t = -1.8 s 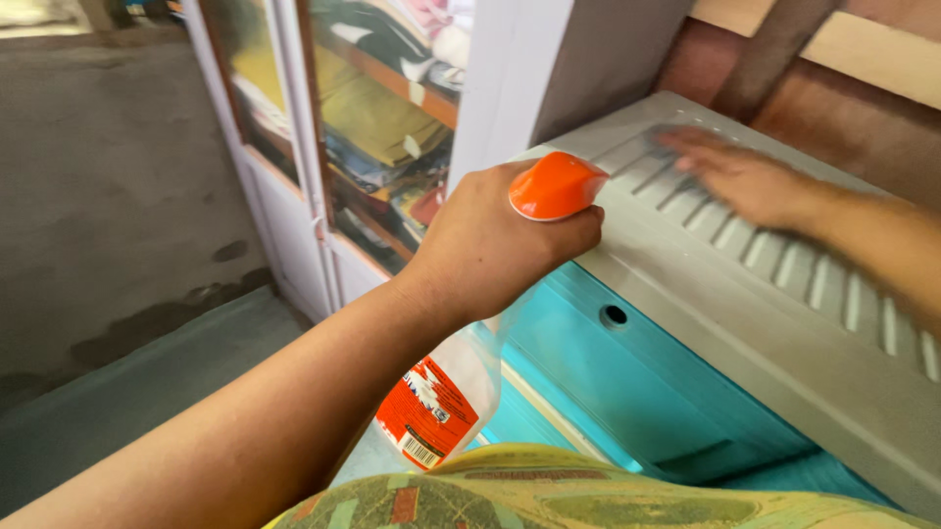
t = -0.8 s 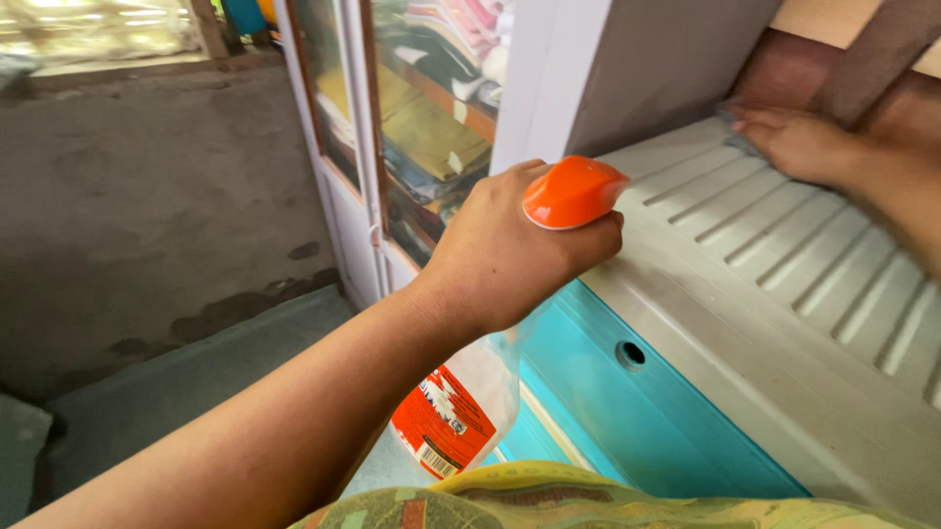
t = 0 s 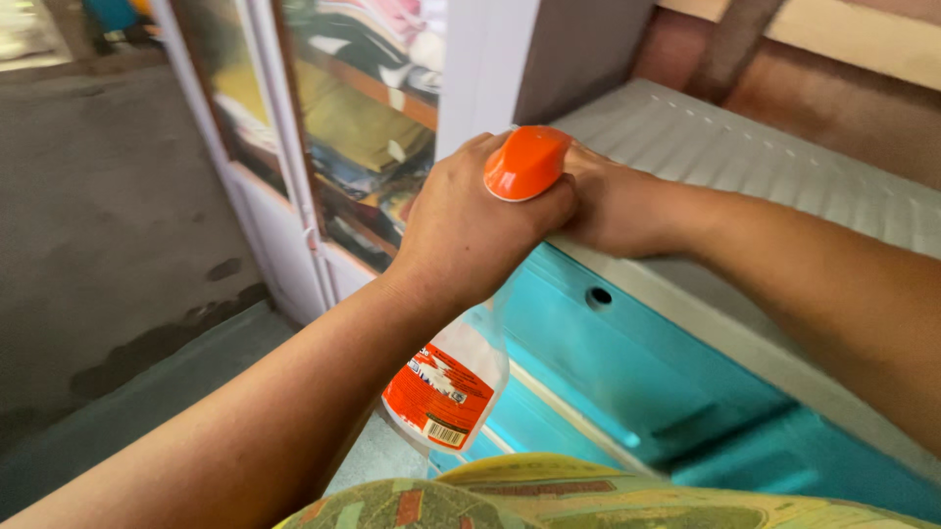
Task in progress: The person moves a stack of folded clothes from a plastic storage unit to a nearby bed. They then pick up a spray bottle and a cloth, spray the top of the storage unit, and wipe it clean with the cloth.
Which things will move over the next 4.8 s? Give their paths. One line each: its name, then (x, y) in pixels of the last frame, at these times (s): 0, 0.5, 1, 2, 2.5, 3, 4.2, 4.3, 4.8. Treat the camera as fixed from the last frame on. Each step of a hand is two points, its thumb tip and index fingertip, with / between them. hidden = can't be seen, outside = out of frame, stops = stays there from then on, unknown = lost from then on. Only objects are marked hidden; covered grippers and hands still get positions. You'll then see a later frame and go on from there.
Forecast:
spray bottle with orange nozzle: (525, 165) (502, 181) (552, 228) (581, 266) (587, 268) (581, 268) (596, 278) (600, 278) (605, 280)
gray cleaning cloth: (690, 182) (737, 296) (576, 172) outside outside outside outside outside outside
left hand: (562, 190)/(553, 152) (538, 209)/(524, 198) (590, 268)/(596, 235) (617, 300)/(618, 259) (623, 296)/(613, 268) (616, 298)/(604, 273) (625, 307)/(634, 262) (625, 306)/(634, 262) (634, 303)/(640, 261)
right hand: (523, 216)/(490, 175) (691, 345)/(734, 260) (567, 243)/(566, 182) (930, 451)/outside (822, 427)/(918, 408) outside outside outside outside

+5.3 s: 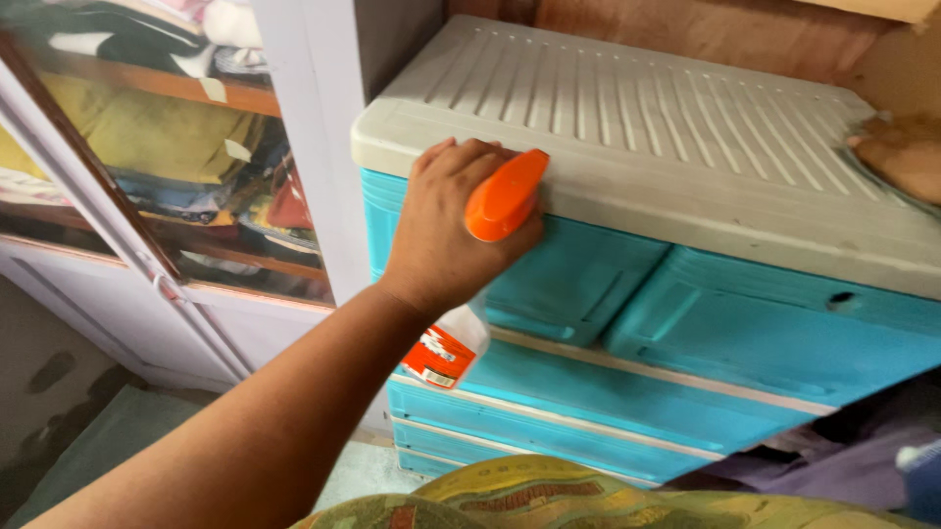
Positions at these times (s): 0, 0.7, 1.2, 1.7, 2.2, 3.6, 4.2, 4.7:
spray bottle with orange nozzle: (504, 197) (494, 183) (486, 185) (476, 184) (474, 190) (529, 321) (519, 324) (519, 329)
gray cleaning cloth: (879, 165) (698, 228) (891, 302) (891, 311) (803, 345) (647, 306) (694, 292) (708, 256)
left hand: (532, 214)/(532, 168) (534, 204)/(531, 176) (530, 197)/(516, 184) (520, 199)/(504, 182) (515, 211)/(509, 177) (552, 352)/(560, 308) (541, 355)/(541, 320) (539, 366)/(543, 326)
right hand: (841, 155)/(849, 156) (606, 241)/(620, 187) (824, 299)/(910, 258) (810, 311)/(920, 273) (816, 310)/(892, 305) (707, 273)/(722, 286) (707, 284)/(757, 246) (721, 267)/(738, 247)

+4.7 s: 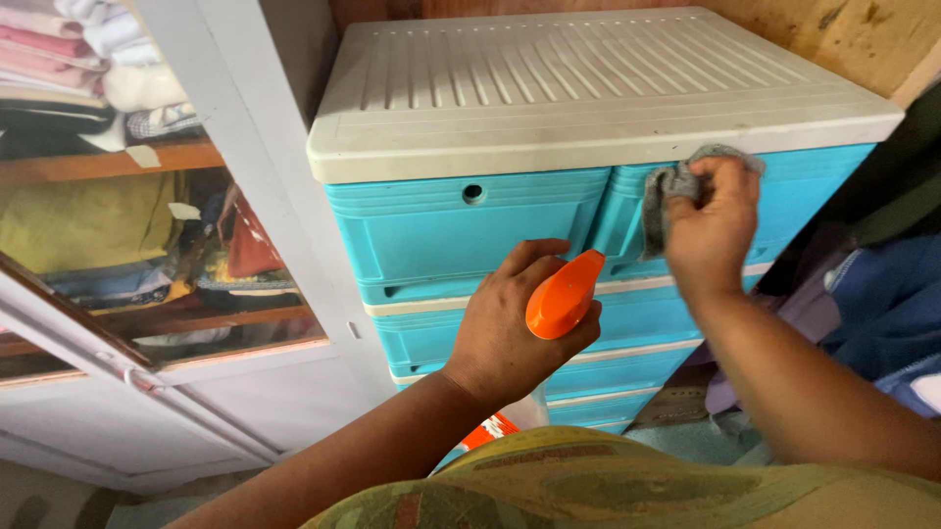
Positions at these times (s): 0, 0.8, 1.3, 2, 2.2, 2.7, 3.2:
spray bottle with orange nozzle: (563, 295) (582, 301) (587, 299) (596, 303) (602, 303) (595, 306) (575, 315)
gray cleaning cloth: (679, 188) (749, 199) (759, 201) (803, 221) (769, 197) (748, 276) (623, 302)
left hand: (593, 320)/(581, 286) (613, 322)/(601, 291) (617, 319)/(604, 284) (628, 323)/(613, 286) (633, 320)/(617, 288) (625, 322)/(611, 296) (604, 336)/(587, 303)
right hand: (691, 195)/(704, 173) (756, 182)/(771, 166) (758, 206)/(776, 191) (818, 206)/(835, 190) (792, 197)/(806, 184) (770, 258)/(792, 249) (637, 283)/(667, 280)

